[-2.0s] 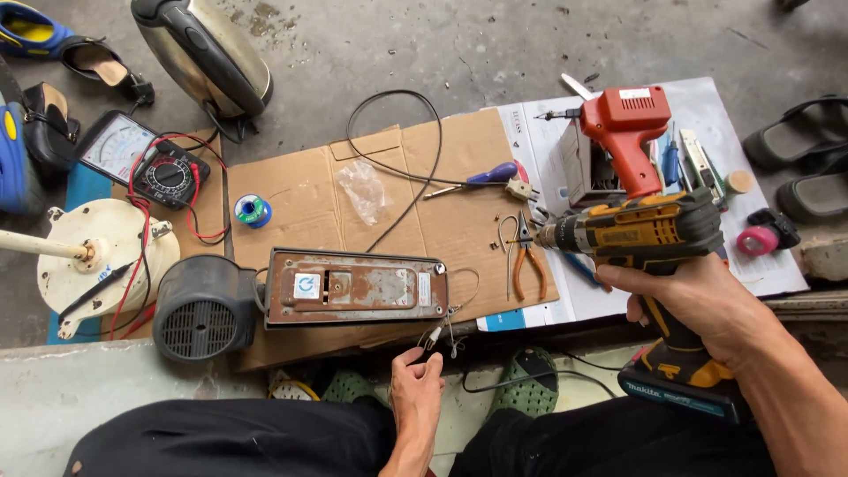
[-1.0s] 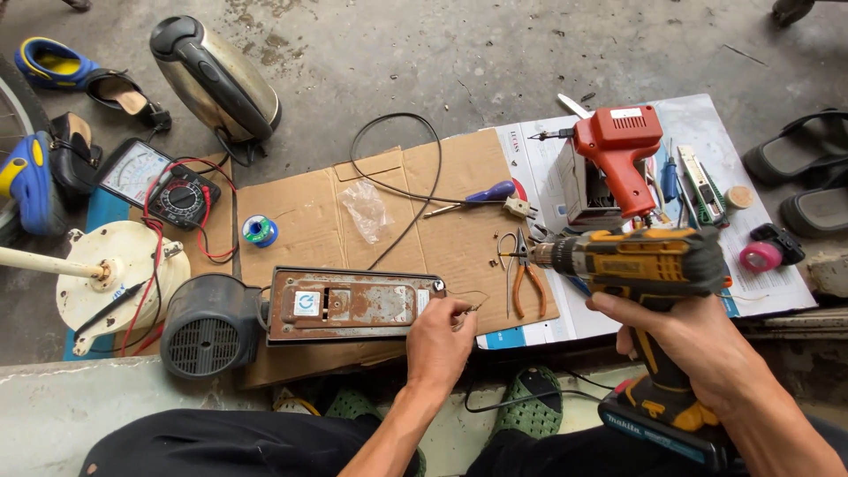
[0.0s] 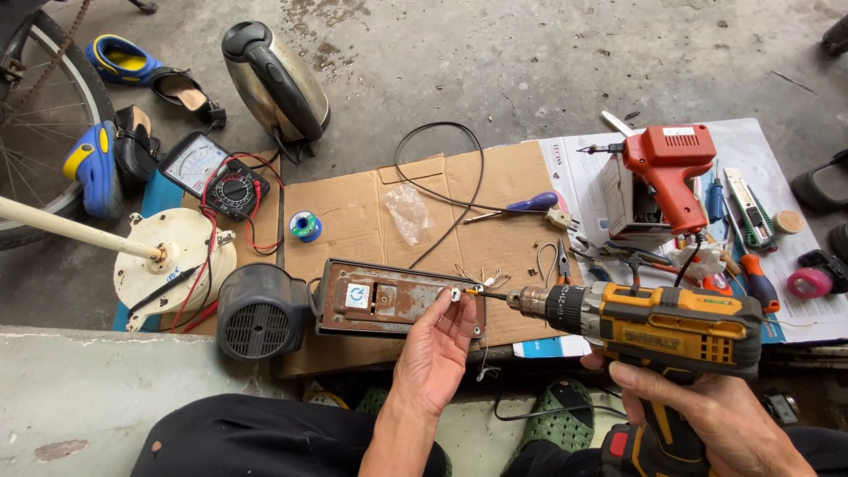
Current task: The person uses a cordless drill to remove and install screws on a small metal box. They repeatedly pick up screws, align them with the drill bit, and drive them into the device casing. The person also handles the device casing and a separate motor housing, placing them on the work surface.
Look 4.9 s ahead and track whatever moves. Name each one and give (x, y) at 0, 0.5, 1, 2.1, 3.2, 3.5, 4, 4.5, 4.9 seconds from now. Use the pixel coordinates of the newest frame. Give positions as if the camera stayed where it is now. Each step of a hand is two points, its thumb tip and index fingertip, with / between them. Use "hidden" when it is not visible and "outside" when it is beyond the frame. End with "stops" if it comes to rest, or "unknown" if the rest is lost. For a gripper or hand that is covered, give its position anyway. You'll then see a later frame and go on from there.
yellow and black cordless drill: (666, 339) (658, 342) (649, 358) (651, 375) (627, 362) (620, 347) (614, 337) (610, 329) (612, 326)
small white foot with screw: (454, 294) (455, 294) (458, 303) (481, 330) (479, 333) (475, 325) stops
left hand: (445, 297)/(453, 291) (443, 300)/(452, 288) (444, 307)/(456, 297) (469, 338)/(483, 335) (470, 341)/(483, 340) (440, 342)/(423, 350) (434, 328)/(424, 344) stops
right hand: (616, 370)/(602, 357) (609, 370)/(592, 364) (611, 393)/(600, 360) (610, 413)/(608, 384) (592, 392)/(585, 396) (587, 384)/(577, 385) (581, 370)/(581, 386) (576, 364)/(577, 373) (580, 359)/(586, 375)

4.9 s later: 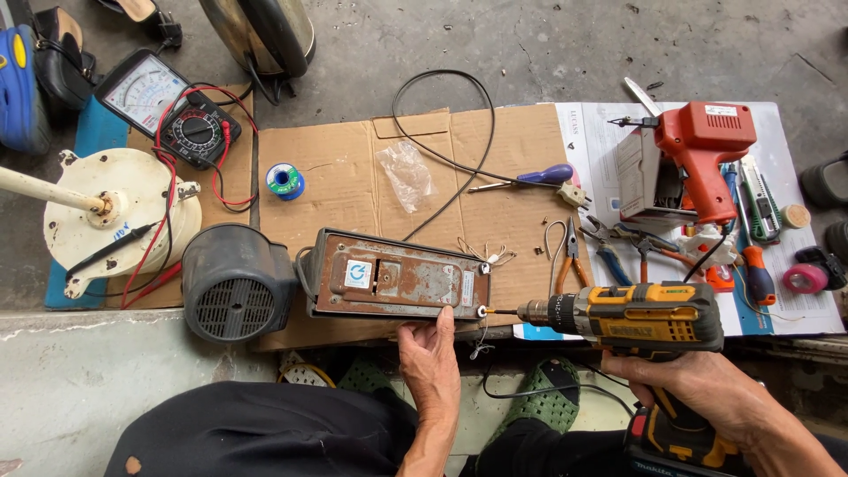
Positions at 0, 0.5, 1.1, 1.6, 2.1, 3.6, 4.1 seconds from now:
yellow and black cordless drill: (648, 327) (644, 332) outside outside hidden hidden hidden
dark grey fan body with motor and rusty base: (360, 277) (361, 274) (374, 273) (363, 255) (371, 266) (374, 251) (396, 233)
left hand: (449, 314)/(434, 321) (452, 313)/(434, 319) (454, 300)/(430, 323) (422, 281)/(406, 291) (406, 295)/(382, 308) (272, 302)/(317, 269) (311, 295)/(340, 281)
right hand: (610, 360)/(610, 375) (610, 368)/(604, 352) outside outside (615, 440)/(606, 417) (451, 327)/(478, 242) (472, 295)/(481, 246)

